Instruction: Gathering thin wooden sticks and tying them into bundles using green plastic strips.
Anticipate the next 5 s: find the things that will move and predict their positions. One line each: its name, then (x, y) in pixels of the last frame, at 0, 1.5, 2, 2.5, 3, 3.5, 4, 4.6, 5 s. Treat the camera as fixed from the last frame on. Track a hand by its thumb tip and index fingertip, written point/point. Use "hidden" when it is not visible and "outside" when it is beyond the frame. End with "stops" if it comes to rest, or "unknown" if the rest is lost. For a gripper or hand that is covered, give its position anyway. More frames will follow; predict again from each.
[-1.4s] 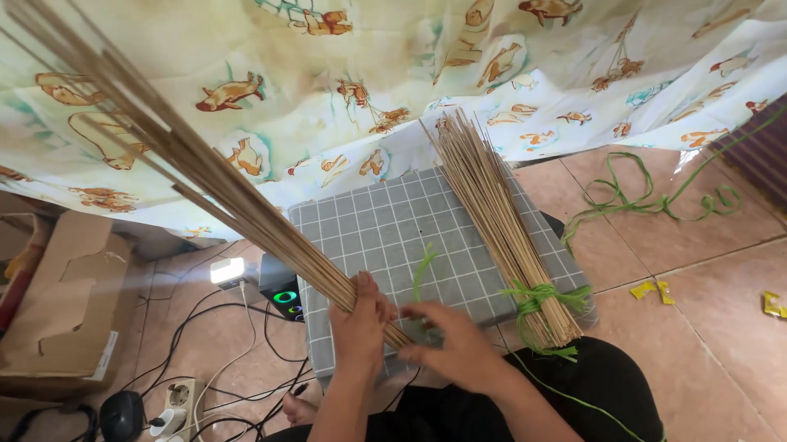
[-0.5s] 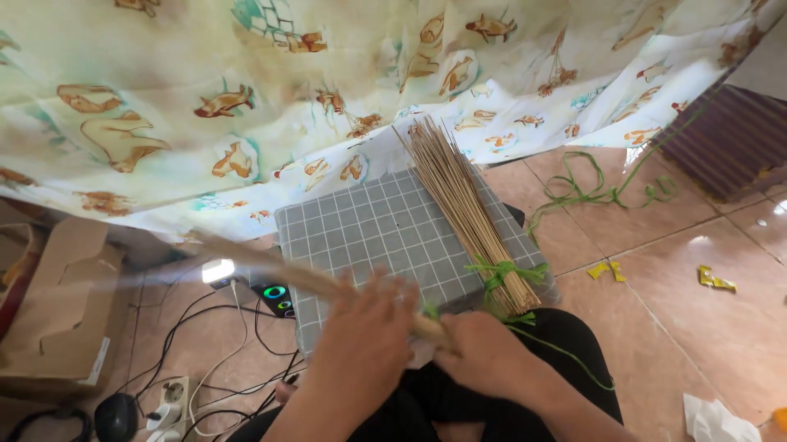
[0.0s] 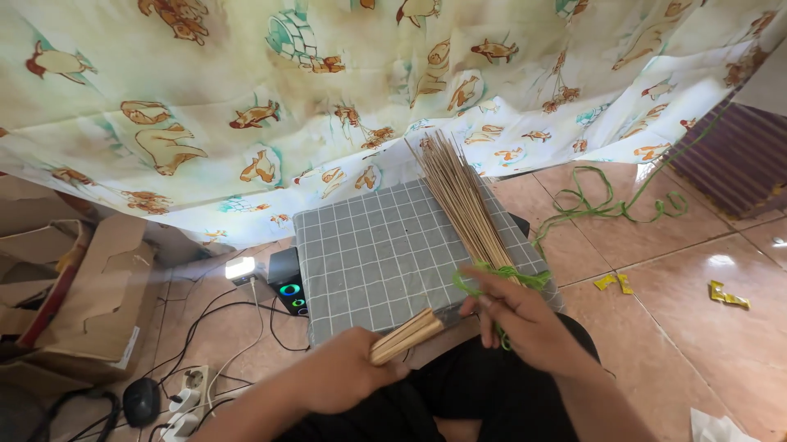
bundle of thin wooden sticks: (369, 356) (392, 403) (237, 361) (233, 372) (222, 403) (210, 393) (200, 403) (261, 433) (243, 423)
green plastic strip: (480, 295) (418, 292) (448, 350) (436, 362) (458, 359) (437, 341) (449, 367) (455, 395) (454, 409)
left hand: (396, 376)/(388, 377) (444, 383)/(462, 357) (399, 337)/(391, 341) (391, 343)/(385, 347) (403, 360)/(394, 363) (392, 353)/(384, 356) (402, 368)/(395, 370) (440, 420)/(405, 397) (416, 386)/(402, 386)
right hand: (484, 306)/(464, 276) (455, 358)/(441, 344) (489, 363)/(476, 355) (462, 400)/(457, 382) (469, 427)/(484, 415) (464, 422)/(465, 408) (469, 380)/(458, 370) (442, 344)/(425, 336) (445, 334)/(436, 332)

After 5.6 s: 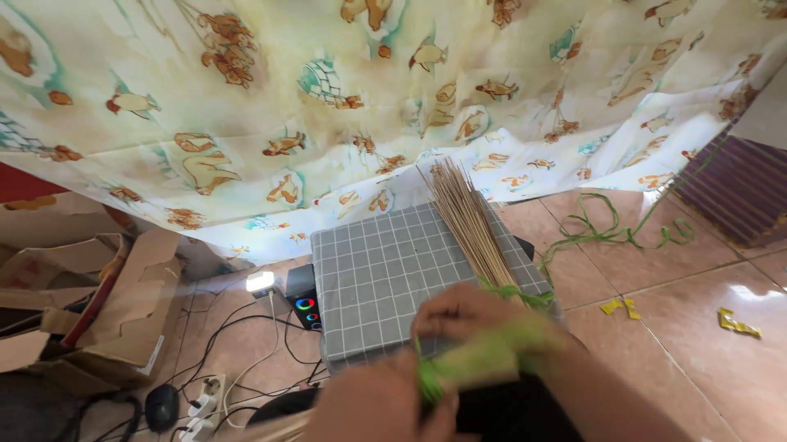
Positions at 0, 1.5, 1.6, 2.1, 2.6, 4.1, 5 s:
bundle of thin wooden sticks: (301, 424) (418, 344) (416, 370) (409, 355) (406, 357) (414, 354) (411, 353)
green plastic strip: (433, 378) (419, 297) (416, 298) (401, 299) (418, 311) (432, 288) (419, 294)
left hand: (434, 384)/(405, 379) (404, 295)/(412, 295) (411, 294)/(417, 294) (409, 297)/(418, 295) (410, 279)/(406, 288) (423, 304)/(427, 292) (411, 301)/(417, 304)
right hand: (431, 334)/(424, 336) (449, 281)/(429, 285) (444, 285)/(424, 284) (420, 309)/(398, 291) (424, 316)/(405, 306) (420, 293)/(419, 290) (427, 299)/(436, 252)

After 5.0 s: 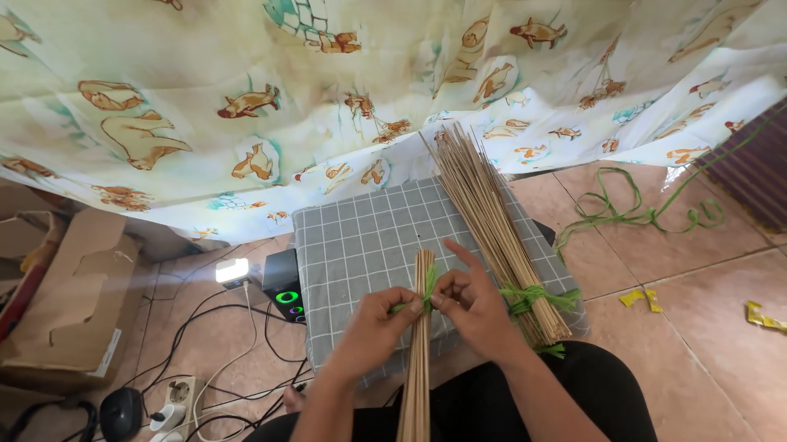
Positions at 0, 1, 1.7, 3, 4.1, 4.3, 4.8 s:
bundle of thin wooden sticks: (417, 374) (407, 370) (423, 369) (562, 208) (512, 214) (513, 215) (529, 229)
green plastic strip: (425, 298) (410, 301) (423, 303) (604, 290) hidden hidden hidden
left hand: (415, 308)/(422, 310) (390, 285)/(391, 296) (412, 307)/(421, 316) (318, 266)/(332, 264) (383, 293)/(372, 284) (382, 293)/(373, 283) (342, 296)/(360, 292)
right hand: (435, 305)/(446, 245) (454, 305)/(461, 317) (440, 312)/(426, 280) (587, 286)/(595, 258) (499, 289)/(515, 243) (498, 286)/(515, 244) (538, 264)/(538, 253)

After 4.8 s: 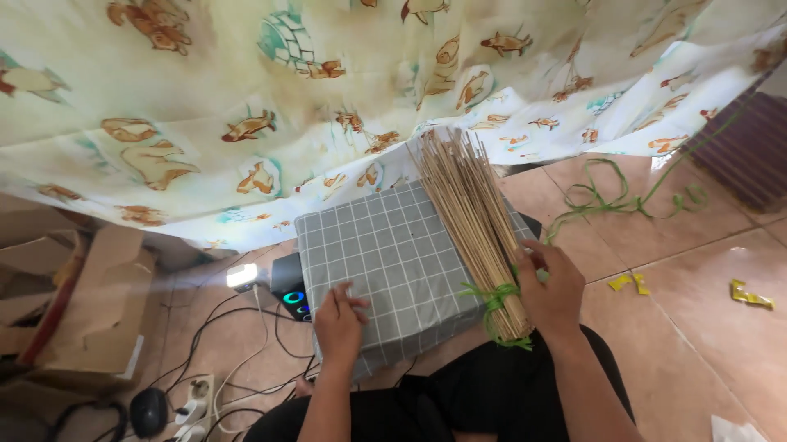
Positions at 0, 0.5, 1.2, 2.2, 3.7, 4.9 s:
bundle of thin wooden sticks: (477, 233) (485, 227) (406, 280) (309, 246) (310, 258) (301, 266)
green plastic strip: hidden hidden (472, 371) (411, 337) (413, 339) (397, 334)
left hand: (336, 293)/(354, 289) (377, 299)/(370, 287) (432, 290)/(438, 263) (381, 268)/(381, 258) (370, 274)/(367, 263) (349, 273)/(349, 270)
right hand: (519, 255)/(521, 245) (488, 253)/(504, 230) (463, 323)/(434, 304) (431, 334)/(428, 331) (438, 327)/(422, 300) (481, 303)/(491, 327)

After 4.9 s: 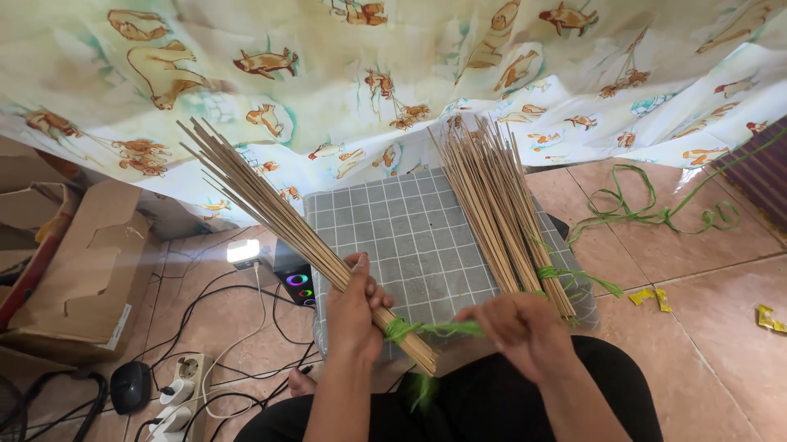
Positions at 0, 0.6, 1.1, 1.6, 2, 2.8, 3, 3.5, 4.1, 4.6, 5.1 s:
bundle of thin wooden sticks: (526, 221) (526, 221) (526, 221) (526, 221) (526, 221) (526, 221) (526, 221) (526, 221) (539, 208) (503, 261) (272, 268)
green plastic strip: (548, 273) (548, 273) (548, 273) (548, 273) (548, 273) (548, 273) (548, 273) (548, 273) (572, 258) (572, 362) (395, 358)
bundle of thin wooden sticks: (314, 249) (268, 234) (181, 285) (386, 270) (412, 263) (411, 260) (413, 261) (406, 260) stops
green plastic strip: (406, 329) (422, 327) (463, 301) (456, 238) stops
left hand: (364, 261)/(363, 258) (366, 265)/(368, 269) (253, 266)/(273, 286) (418, 286)/(424, 300) (408, 296)/(388, 282) (403, 295)/(392, 270) (403, 291)/(387, 273) (398, 287)/(388, 270) (405, 292)/(390, 275) (469, 316)/(465, 295) (345, 279)/(357, 265)
right hand: (506, 304)/(513, 330) (412, 347)/(430, 299) (447, 298)/(451, 291) (432, 387)/(425, 347) (422, 327)/(415, 345) (440, 320)/(440, 334) (443, 326)/(462, 323) (482, 305)/(486, 290) (572, 270)/(582, 237) (561, 392)/(584, 326) (461, 360)/(449, 313)

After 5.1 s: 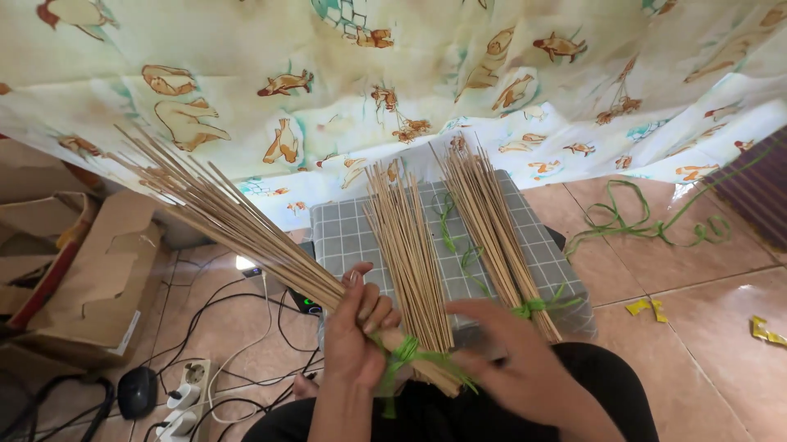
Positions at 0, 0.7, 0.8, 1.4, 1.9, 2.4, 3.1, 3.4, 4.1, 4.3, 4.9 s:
bundle of thin wooden sticks: (289, 264) (309, 238) (309, 234) (302, 238) (279, 247) (300, 235) (343, 232) (347, 249) (327, 236) (310, 244) (246, 276)
green plastic strip: (403, 354) (419, 340) (419, 343) (429, 319) (425, 315) (431, 326) (445, 336) (442, 352) (440, 350) (442, 330) (443, 347)
left hand: (356, 277)/(368, 264) (390, 282)/(386, 257) (389, 284)/(388, 261) (388, 264)/(386, 255) (374, 263)/(369, 256) (396, 270)/(392, 260) (410, 284)/(404, 260) (408, 282)/(410, 267) (400, 277)/(411, 275) (398, 275)/(405, 281) (322, 275)/(334, 283)
right hand: (467, 357)/(456, 311) (439, 347)/(430, 336) (440, 348)/(432, 340) (446, 361)/(441, 357) (422, 377)/(413, 369) (444, 345)/(434, 327) (450, 340)/(459, 320) (504, 326)/(471, 296) (450, 332)/(429, 316) (429, 355)/(429, 318) (435, 346)/(447, 334)

